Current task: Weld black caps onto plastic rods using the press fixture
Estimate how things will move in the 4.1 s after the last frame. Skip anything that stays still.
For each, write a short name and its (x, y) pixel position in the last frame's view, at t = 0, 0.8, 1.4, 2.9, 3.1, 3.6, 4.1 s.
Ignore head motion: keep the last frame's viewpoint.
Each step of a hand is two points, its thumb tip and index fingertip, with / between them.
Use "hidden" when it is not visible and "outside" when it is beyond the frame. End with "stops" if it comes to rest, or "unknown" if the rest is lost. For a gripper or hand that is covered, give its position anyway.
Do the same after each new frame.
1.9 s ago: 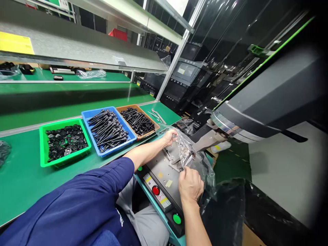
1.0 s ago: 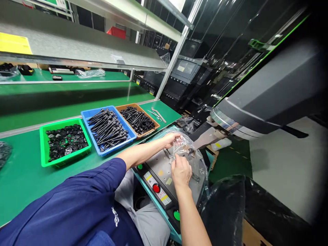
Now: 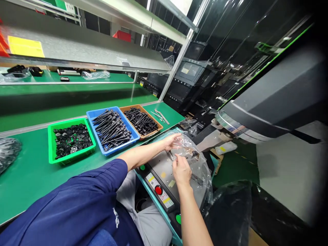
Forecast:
clear plastic sheet: (192, 159) (192, 151) (189, 153) (189, 157) stops
left hand: (180, 134)/(181, 139) (183, 129)/(183, 134) (181, 142)/(181, 145) (173, 139)/(173, 142) (166, 138)/(165, 142) (144, 168)/(143, 156) (143, 168)/(144, 157)
right hand: (176, 159)/(175, 154) (176, 158)/(173, 153) (173, 155)/(173, 153) (167, 189)/(166, 189) (179, 204)/(182, 201) (181, 218)/(198, 224) (178, 218)/(197, 223)

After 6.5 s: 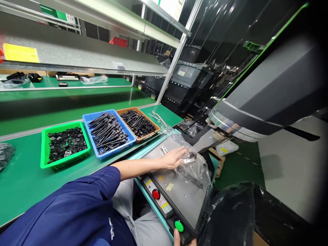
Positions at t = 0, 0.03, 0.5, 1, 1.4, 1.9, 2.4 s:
clear plastic sheet: (191, 157) (191, 157) (195, 160) (183, 159) stops
black plastic rod: hidden hidden hidden (169, 172) (165, 183) (164, 185) (161, 182)
round black cap: hidden hidden hidden (175, 166) (168, 171) (166, 169) (166, 168)
left hand: (183, 161)/(188, 151) (185, 160)/(189, 151) (195, 156)/(194, 155) (177, 174)/(176, 166) (165, 173)/(171, 170) (165, 178)/(170, 176) (162, 181)/(170, 180)

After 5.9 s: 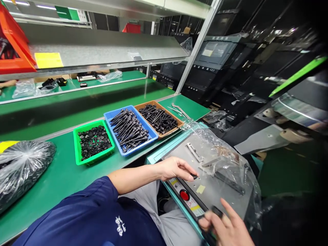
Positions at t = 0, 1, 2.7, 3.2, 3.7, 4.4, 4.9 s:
clear plastic sheet: (228, 161) (228, 161) (239, 154) (240, 156) (238, 169) (227, 156) (227, 161)
black plastic rod: (214, 217) (197, 205) hidden hidden hidden hidden hidden
round black cap: (195, 177) (204, 188) hidden hidden hidden hidden hidden
left hand: (194, 182)/(194, 174) (204, 193)/(209, 186) (223, 143)/(229, 146) (222, 144)/(228, 146) (212, 152)/(217, 149) (197, 142)/(192, 134) (182, 145)/(181, 133)
right hand: (205, 206)/(214, 197) (204, 191)/(205, 182) unknown

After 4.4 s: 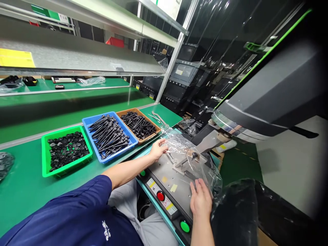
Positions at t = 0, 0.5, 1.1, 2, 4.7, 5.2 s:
clear plastic sheet: (190, 156) (189, 159) (192, 166) stops
left hand: (170, 146)/(166, 139) (158, 149)/(158, 138) (153, 150)/(155, 141) (151, 154)/(152, 145) (142, 175)/(142, 162) (142, 172)/(142, 162)
right hand: (198, 183)/(199, 179) (215, 198)/(212, 196) (205, 208)/(210, 206) (213, 227)/(209, 228) unknown

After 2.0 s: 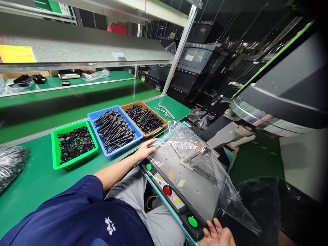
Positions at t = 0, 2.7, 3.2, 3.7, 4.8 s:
clear plastic sheet: (202, 161) (202, 160) (202, 160) (201, 160) (201, 152)
left hand: (157, 149)/(158, 139) (148, 169)/(148, 156) (148, 167)/(148, 156) (165, 157)/(162, 150) (176, 146)/(175, 149)

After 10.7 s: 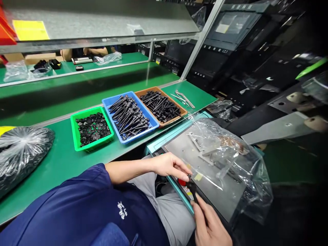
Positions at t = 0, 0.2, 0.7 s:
left hand: (189, 181)/(192, 174) (187, 184)/(189, 176) (196, 189)/(196, 181)
right hand: (194, 206)/(192, 194) (191, 199)/(189, 188) (193, 194)/(192, 183)

